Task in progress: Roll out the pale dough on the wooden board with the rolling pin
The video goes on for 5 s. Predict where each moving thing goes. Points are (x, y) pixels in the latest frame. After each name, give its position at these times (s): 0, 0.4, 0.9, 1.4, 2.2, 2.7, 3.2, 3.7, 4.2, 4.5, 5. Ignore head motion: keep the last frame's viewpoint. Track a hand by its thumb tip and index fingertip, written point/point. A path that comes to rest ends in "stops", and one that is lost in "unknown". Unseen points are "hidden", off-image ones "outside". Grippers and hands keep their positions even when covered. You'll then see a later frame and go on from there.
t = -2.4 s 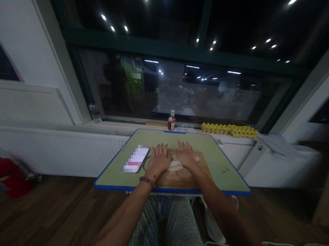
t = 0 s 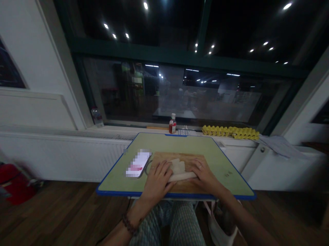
wooden rolling pin: (180, 177) (178, 167) (179, 167) (178, 169) (178, 171) (177, 164) (178, 170) (178, 167) (177, 165) (179, 168) (181, 172)
left hand: (175, 182)/(173, 174) (170, 169)/(170, 162) (172, 153)/(170, 150) (170, 156)/(167, 153) (169, 160)/(169, 153) (168, 147)/(166, 144) (175, 164)/(171, 156) (173, 156)/(168, 149) (171, 154)/(168, 152) (176, 161)/(171, 157) (179, 168)/(176, 157)
right hand: (188, 179)/(187, 171) (186, 171)/(186, 165) (187, 154)/(184, 151) (185, 158)/(186, 156) (184, 162)/(182, 157) (182, 150)/(184, 147) (183, 161)/(182, 154) (179, 158)/(178, 153) (178, 153)/(179, 151) (180, 158)/(178, 156) (183, 163)/(181, 157)

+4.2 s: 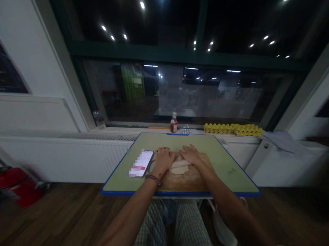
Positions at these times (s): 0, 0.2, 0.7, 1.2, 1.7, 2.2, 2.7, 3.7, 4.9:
wooden rolling pin: (180, 163) (182, 166) (183, 170) (184, 170) (181, 163) (180, 160) (181, 163) (180, 160) (187, 157)
left hand: (174, 153)/(170, 151) (178, 159)/(173, 156) (182, 166)/(179, 156) (183, 164)/(181, 157) (177, 153)/(173, 153) (173, 145)/(171, 148) unknown
right hand: (181, 151)/(181, 150) (183, 157)/(180, 155) (185, 161)/(183, 155) (185, 161)/(182, 155) (181, 152)/(181, 152) (183, 143)/(182, 144) (182, 153)/(182, 152) (181, 147)/(183, 148) (187, 158)/(187, 154)

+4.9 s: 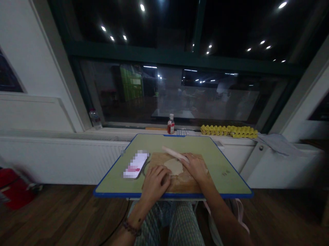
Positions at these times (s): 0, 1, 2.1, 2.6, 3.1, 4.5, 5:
wooden rolling pin: (182, 159) (188, 155) (188, 157) (182, 162) (178, 166) (177, 161) (176, 159)
left hand: (168, 176)/(170, 172) (180, 170)/(174, 162) (181, 171)/(173, 159) (174, 163)/(167, 153) (171, 156)/(169, 154) (169, 154)/(165, 147) (165, 150)/(161, 145)
right hand: (182, 159)/(182, 156) (187, 155)/(188, 153) (187, 156)/(189, 156) (179, 163)/(179, 158) (179, 162)/(176, 161) (179, 153)/(182, 148) (186, 146)/(190, 145)

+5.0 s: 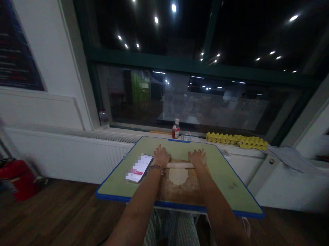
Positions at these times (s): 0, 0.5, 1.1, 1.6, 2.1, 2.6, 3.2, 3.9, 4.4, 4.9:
left hand: (169, 155)/(165, 150) (169, 155)/(167, 154) stops

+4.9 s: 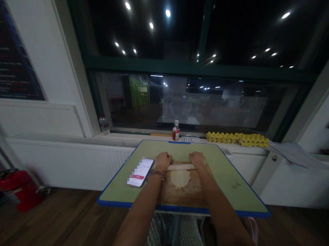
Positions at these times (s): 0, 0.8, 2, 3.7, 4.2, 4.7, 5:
wooden rolling pin: (181, 167) (182, 168) (183, 174) (182, 170) (182, 172) (182, 173) (183, 176)
left hand: (170, 156)/(168, 158) (171, 158)/(169, 159) (175, 168)/(176, 161) (173, 163)/(173, 160) (177, 165)/(176, 161) (180, 166)/(181, 160) (179, 170)/(181, 162)
right hand: (191, 154)/(193, 157) (190, 157)/(192, 159) (191, 166)/(189, 162) (189, 160)/(192, 158) (189, 167)/(184, 165) unknown

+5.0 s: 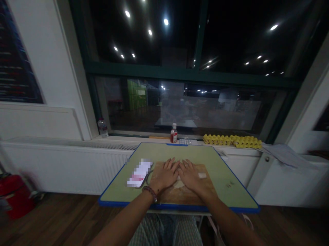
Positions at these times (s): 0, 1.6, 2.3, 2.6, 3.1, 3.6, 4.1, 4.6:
left hand: (177, 171)/(179, 163) (173, 163)/(167, 156) (178, 176)/(180, 165) (176, 192)/(181, 174) (182, 190)/(180, 174) (184, 174)/(182, 167) (181, 164)/(178, 158) (177, 171)/(179, 165)
right hand: (180, 171)/(178, 165) (177, 166)/(176, 161) (187, 175)/(185, 169) (188, 188)/(186, 178) (191, 184)/(191, 177) (187, 178)/(188, 175) (186, 168)/(184, 166) (182, 177)/(181, 169)

